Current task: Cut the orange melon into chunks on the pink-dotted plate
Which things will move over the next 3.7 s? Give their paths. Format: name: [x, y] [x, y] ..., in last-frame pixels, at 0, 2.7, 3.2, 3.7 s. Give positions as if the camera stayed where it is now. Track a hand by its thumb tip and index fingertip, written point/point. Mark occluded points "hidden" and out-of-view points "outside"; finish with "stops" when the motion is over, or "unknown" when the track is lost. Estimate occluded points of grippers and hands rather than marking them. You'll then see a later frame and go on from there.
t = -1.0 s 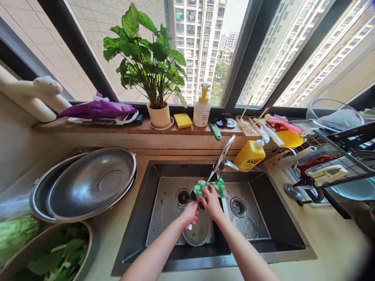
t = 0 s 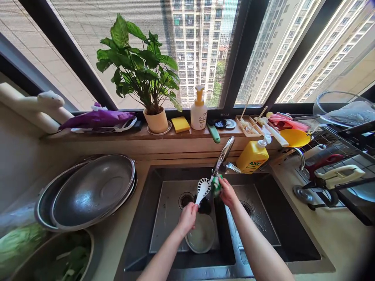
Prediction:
green and white striped cloth: [216, 186] [219, 207] [204, 182] [233, 228]
left hand: [198, 204]/[198, 211] [206, 183]/[202, 181] [204, 198]/[203, 197] [212, 188]/[209, 183]
right hand: [217, 178]/[214, 181] [218, 204]/[217, 202] [205, 178]/[203, 179] [245, 219]/[245, 220]

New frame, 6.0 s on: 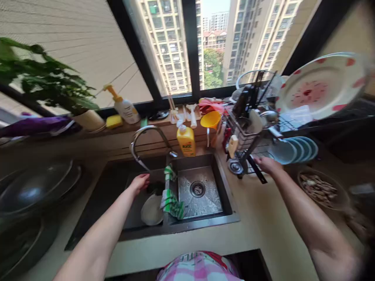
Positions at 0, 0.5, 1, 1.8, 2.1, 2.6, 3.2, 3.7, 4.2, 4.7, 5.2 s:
green and white striped cloth: [172, 205] [172, 205] [172, 205] [155, 177] [142, 176] [146, 168] [146, 183] [146, 175] [142, 178] [137, 181] [139, 184]
clear plastic bowl: [153, 209] [153, 209] [152, 212] [151, 179] [140, 182] [143, 174] [145, 178] [150, 179] [147, 183] [137, 178] [137, 182]
right hand: [255, 161]/[258, 167] [207, 226]/[211, 225] [169, 212]/[173, 209] [151, 169]/[151, 169] [138, 187]/[137, 185] [143, 184]/[139, 177] [153, 185]/[148, 186] [146, 179]/[144, 176] [142, 184]/[143, 182] [139, 192]/[137, 188] [144, 185]/[137, 186]

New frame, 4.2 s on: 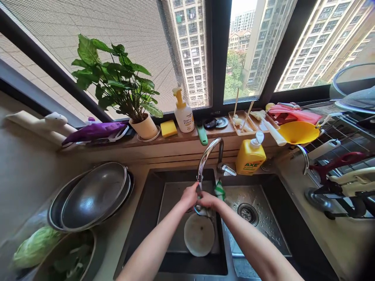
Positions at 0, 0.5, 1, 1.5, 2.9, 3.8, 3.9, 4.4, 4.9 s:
green and white striped cloth: [195, 195] [191, 199] [190, 201] [200, 198] hidden [208, 197] [207, 198] [209, 205] [210, 204]
clear plastic bowl: [202, 202] [191, 195] [192, 201] [194, 196] [191, 205] [190, 201] [189, 199] [190, 201] [191, 204]
left hand: [194, 193]/[200, 182] [188, 188]/[192, 182] [186, 196]/[190, 184] [187, 195]/[191, 182] [189, 210]/[185, 195] [184, 201]/[179, 188] [185, 198]/[179, 188] [184, 204]/[178, 191] [185, 208]/[179, 194]
right hand: [195, 203]/[194, 199] [196, 214]/[193, 209] [197, 204]/[189, 204] [199, 218]/[193, 213] unknown

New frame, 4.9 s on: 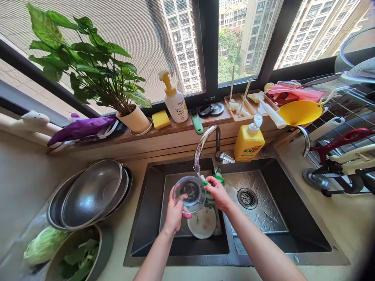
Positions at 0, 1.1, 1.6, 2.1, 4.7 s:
green and white striped cloth: [209, 193] [225, 210] [228, 208] [228, 196] [199, 178]
clear plastic bowl: [189, 195] [200, 191] [211, 182] [214, 181] [190, 191]
left hand: [185, 199]/[178, 185] [199, 194]/[192, 184] [209, 184]/[203, 174] [205, 183]/[207, 166] [194, 188]/[193, 188]
right hand: [203, 187]/[206, 185] [222, 181]/[221, 178] [239, 193]/[239, 195] [238, 186]/[238, 183] [186, 191]/[182, 189]

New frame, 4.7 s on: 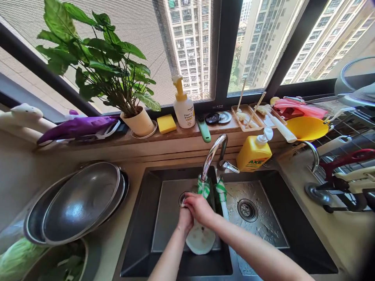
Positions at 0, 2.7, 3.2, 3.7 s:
green and white striped cloth: [203, 187] [197, 183] [214, 197] hidden
clear plastic bowl: [193, 201] [203, 182] [201, 187] [199, 191]
left hand: [198, 198]/[197, 198] [195, 190]/[193, 176] unknown
right hand: [189, 200]/[184, 199] [197, 190]/[194, 186] [210, 193]/[210, 193] unknown

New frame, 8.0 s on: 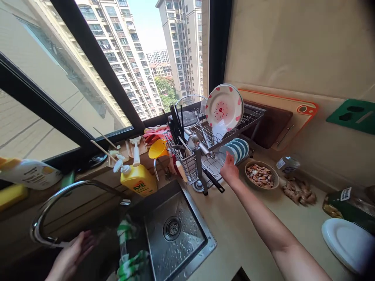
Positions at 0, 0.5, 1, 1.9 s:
green and white striped cloth: [132, 266] [132, 266] [132, 266] [78, 249]
left hand: [87, 229]/[89, 231] [77, 279]/outside outside unknown

